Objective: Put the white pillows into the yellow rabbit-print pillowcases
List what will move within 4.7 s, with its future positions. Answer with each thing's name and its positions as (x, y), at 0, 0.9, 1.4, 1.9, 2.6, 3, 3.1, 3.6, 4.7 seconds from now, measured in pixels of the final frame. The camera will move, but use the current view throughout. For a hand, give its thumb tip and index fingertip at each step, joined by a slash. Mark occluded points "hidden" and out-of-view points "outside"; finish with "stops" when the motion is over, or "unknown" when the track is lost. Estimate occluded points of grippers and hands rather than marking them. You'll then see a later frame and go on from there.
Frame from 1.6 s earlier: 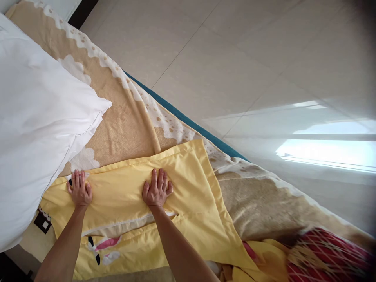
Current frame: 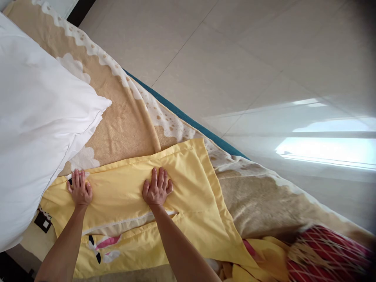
yellow rabbit-print pillowcase: (140, 211) (140, 211) (145, 207) (142, 211) (134, 242) (129, 253) (130, 236) (131, 216) (136, 262)
left hand: (88, 182)/(81, 171) (88, 182)/(82, 171) (89, 182)/(82, 171) (89, 183)/(83, 171) (78, 202)/(74, 187) (73, 242)/(64, 233) (92, 248)/(86, 240) (77, 261)/(70, 255) (119, 200)/(114, 188)
right hand: (146, 180)/(155, 169) (147, 180)/(156, 170) (101, 195)/(93, 185) (177, 153)/(181, 140) (158, 196)/(159, 183) (160, 228)/(162, 218) (130, 246)/(126, 237) (216, 238)/(226, 225) (154, 245)/(151, 235)

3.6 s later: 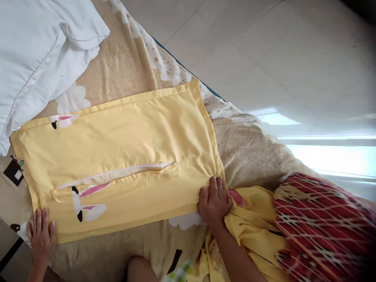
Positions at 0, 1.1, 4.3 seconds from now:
yellow rabbit-print pillowcase: (120, 163) (128, 159) hidden
left hand: (52, 222)/(45, 211) (108, 145)/(105, 133) unknown
right hand: (204, 188)/(213, 177) (144, 189)/(141, 179) unknown

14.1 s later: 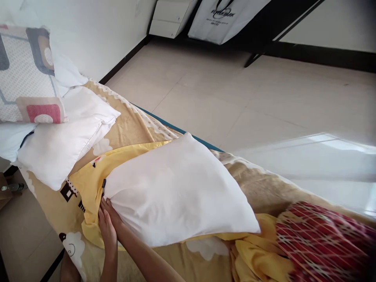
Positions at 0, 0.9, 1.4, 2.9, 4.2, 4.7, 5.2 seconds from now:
yellow rabbit-print pillowcase: (97, 180) (110, 171) (104, 180) (92, 194) (93, 187) (106, 182) (111, 190)
white pillow: (176, 192) (177, 195) (177, 194) (171, 194) (171, 208) (177, 222) (175, 212)
left hand: (102, 207)/(96, 199) (104, 194)/(101, 185) (116, 201)/(112, 188) outside/(174, 278) (104, 218)/(106, 210) (117, 184)/(121, 182) (97, 210)/(99, 207)
right hand: (98, 207)/(91, 202) (120, 203)/(117, 198) (113, 186)/(112, 188) (121, 241)/(112, 240) (129, 195)/(126, 181) (120, 206)/(119, 209) (122, 180)/(116, 173)

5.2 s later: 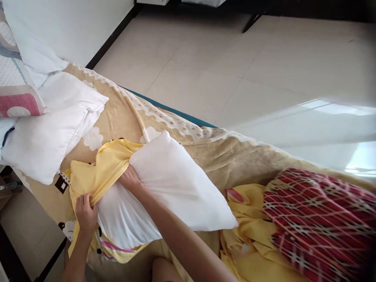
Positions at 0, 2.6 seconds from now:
yellow rabbit-print pillowcase: (103, 179) (128, 276)
white pillow: (164, 192) (149, 206)
left hand: (90, 200)/(91, 196) (65, 225)/(53, 194)
right hand: (112, 168)/(106, 162) (127, 197)/(147, 192)

